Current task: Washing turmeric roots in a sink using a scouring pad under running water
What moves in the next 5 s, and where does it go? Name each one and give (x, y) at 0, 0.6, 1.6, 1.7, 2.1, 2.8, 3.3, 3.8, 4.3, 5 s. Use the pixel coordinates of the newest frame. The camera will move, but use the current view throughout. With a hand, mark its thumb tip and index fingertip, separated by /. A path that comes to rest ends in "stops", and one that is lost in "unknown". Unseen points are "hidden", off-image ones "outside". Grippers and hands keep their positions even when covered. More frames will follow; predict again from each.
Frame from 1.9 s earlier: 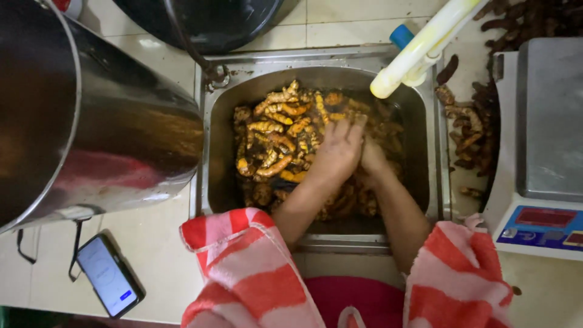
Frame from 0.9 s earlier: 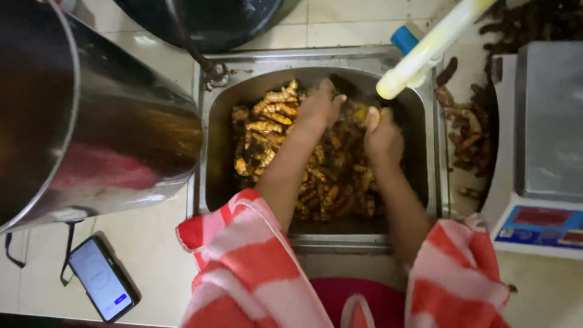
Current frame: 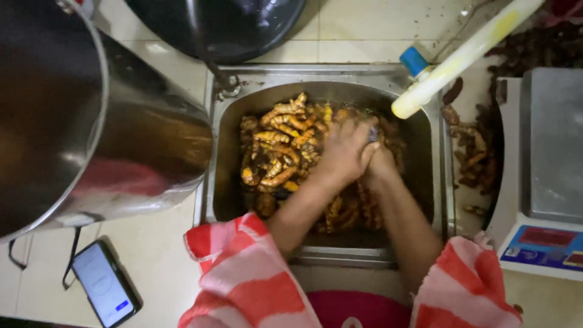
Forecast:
steel wool scouring pad: (373, 135) (359, 139) hidden hidden hidden (379, 147) (371, 157) (337, 146) (345, 153) (354, 145)
orange turmeric root: hidden hidden hidden (351, 152) (364, 140) hidden hidden (348, 159) (357, 152) (353, 142)
left hand: (377, 145)/(375, 120) (365, 149)/(355, 137) (368, 135)/(358, 131) (359, 119)/(349, 121) (339, 132)/(335, 111) (385, 155)/(376, 124) (381, 171)/(372, 144) (344, 127)/(339, 138) (358, 120)/(351, 126) (339, 139)/(348, 133)
right hand: (377, 125)/(358, 139) (363, 145)/(353, 147) (361, 145)/(358, 144) (363, 138)/(355, 142) (375, 128)/(362, 141) (385, 127)/(373, 126) (359, 146)/(352, 146) (365, 142)/(354, 146) (373, 143)/(366, 145) (353, 145)/(353, 140)

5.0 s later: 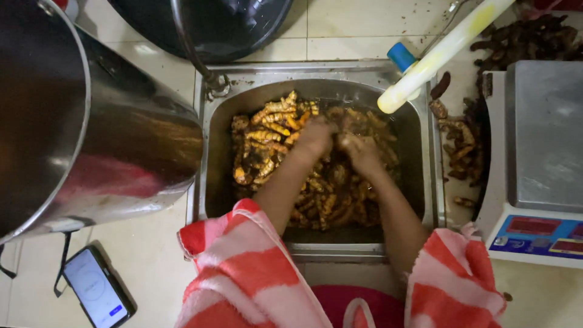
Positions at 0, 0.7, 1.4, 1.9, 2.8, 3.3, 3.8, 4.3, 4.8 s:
steel wool scouring pad: (344, 144) (354, 137) (345, 133) (335, 121) hidden hidden hidden hidden hidden
orange turmeric root: (344, 140) (351, 142) (359, 144) (355, 134) hidden hidden hidden hidden hidden
left hand: (331, 138)/(340, 132) (359, 143)/(355, 123) (348, 141)/(347, 115) (333, 107)/(332, 102) (360, 135)/(353, 130) (347, 136)/(340, 127) (262, 137)/(253, 122) (266, 144)/(248, 129) (342, 150)/(341, 112)
right hand: (345, 143)/(345, 139) (355, 141)/(350, 124) (364, 125)/(350, 135) (371, 134)/(363, 125) (367, 136)/(358, 142) (352, 133)/(345, 134) (322, 153)/(317, 147) (344, 145)/(343, 137) (384, 128)/(363, 130)

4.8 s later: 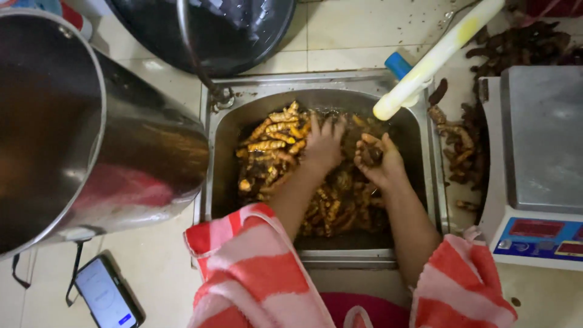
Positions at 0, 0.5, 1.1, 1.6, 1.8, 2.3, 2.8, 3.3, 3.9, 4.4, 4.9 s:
steel wool scouring pad: hidden (365, 143) (376, 141) (356, 135) (348, 133) (355, 129) (363, 125) (357, 140) (347, 128) (363, 133) (329, 135)
thick dark knobby turmeric root: (372, 153) hidden hidden (367, 146) (368, 143) (366, 144) (365, 144) (359, 150) (370, 148) (364, 145) (357, 141)
left hand: (344, 155)/(342, 118) (360, 148)/(364, 134) (379, 152)/(371, 130) (331, 150)/(333, 143) (353, 140)/(350, 117) (376, 139)/(363, 135) (364, 107)/(356, 110) (378, 98)/(365, 113) (347, 144)/(347, 116) (365, 147)/(358, 134) (333, 144)/(328, 131)
right hand: (384, 133)/(364, 135) (374, 129)/(363, 134) (372, 137)/(357, 148) (375, 129)/(366, 135) (379, 122)/(369, 129) (363, 138)/(358, 142) (371, 129)/(365, 131) (364, 136)/(360, 140) (375, 138)/(365, 143) (363, 134)/(358, 133) (368, 139)/(356, 133)

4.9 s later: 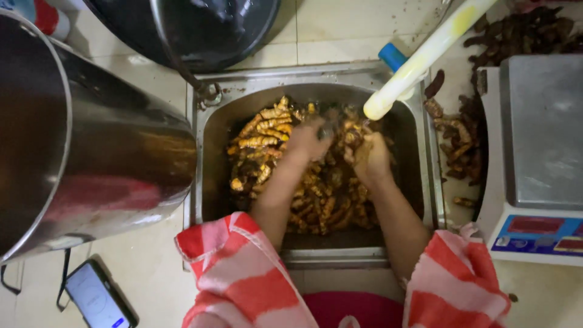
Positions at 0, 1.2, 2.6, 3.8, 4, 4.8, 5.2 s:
steel wool scouring pad: (326, 129) (342, 128) (347, 148) hidden hidden (360, 132) (360, 139)
thick dark knobby turmeric root: (354, 136) (361, 135) (352, 152) hidden hidden (351, 159) (356, 150)
left hand: (330, 138)/(325, 125) (344, 132)/(340, 111) (352, 116)/(342, 124) (369, 148)/(362, 144) (382, 130)/(372, 127) (365, 116)/(350, 127) (376, 128)/(356, 131)
right hand: (366, 134)/(353, 127) (370, 123)/(361, 126) (351, 133)/(346, 143) (365, 132)/(352, 142) (362, 134)/(350, 143) (358, 137)/(348, 134) (359, 136)/(351, 132)

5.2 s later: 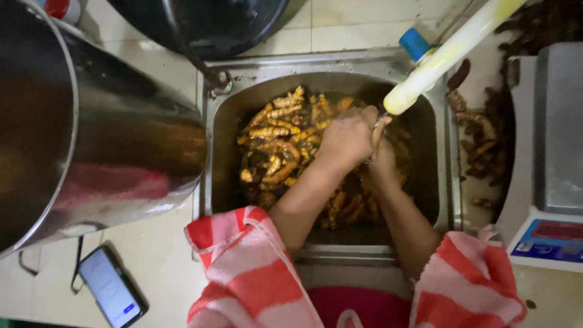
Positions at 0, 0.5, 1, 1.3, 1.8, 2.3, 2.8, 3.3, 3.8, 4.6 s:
steel wool scouring pad: (375, 132) (375, 126) (375, 121) (359, 101) (346, 100) (382, 135) (369, 130) (372, 116) (380, 116) (391, 118)
thick dark knobby turmeric root: (371, 143) (381, 128) (371, 132) (365, 135) (371, 135) (375, 138) (378, 141) (372, 144) (374, 135) hidden
left hand: (393, 121)/(371, 123) (342, 125)/(340, 110) (378, 129)/(367, 112) (362, 92)/(352, 97) (350, 106)/(339, 99) (391, 146)/(383, 118) (385, 115)/(376, 113) (383, 91)/(374, 104) (348, 110)/(336, 99) (405, 118)/(384, 112)
right hand: (373, 128)/(365, 124) (399, 115)/(378, 114) (384, 128)/(366, 130) (383, 117)/(363, 121) (390, 117)/(371, 117) (376, 116)/(367, 120) (379, 124)/(370, 133) (383, 117)/(373, 123) (384, 118)/(375, 123) (383, 125)/(369, 132)

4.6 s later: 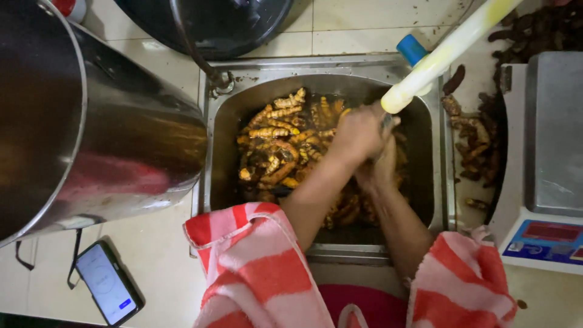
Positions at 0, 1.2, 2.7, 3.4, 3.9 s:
steel wool scouring pad: (385, 123) (336, 138) (365, 149) (358, 120) (369, 146)
left hand: (399, 123)/(378, 117) (341, 119)/(337, 108) (379, 130)/(363, 126) (363, 103)/(355, 105) (377, 128)/(378, 108)
right hand: (378, 129)/(365, 136) (376, 126)/(361, 120) (366, 127)/(356, 138) (385, 121)/(378, 110) (369, 123)/(360, 130)

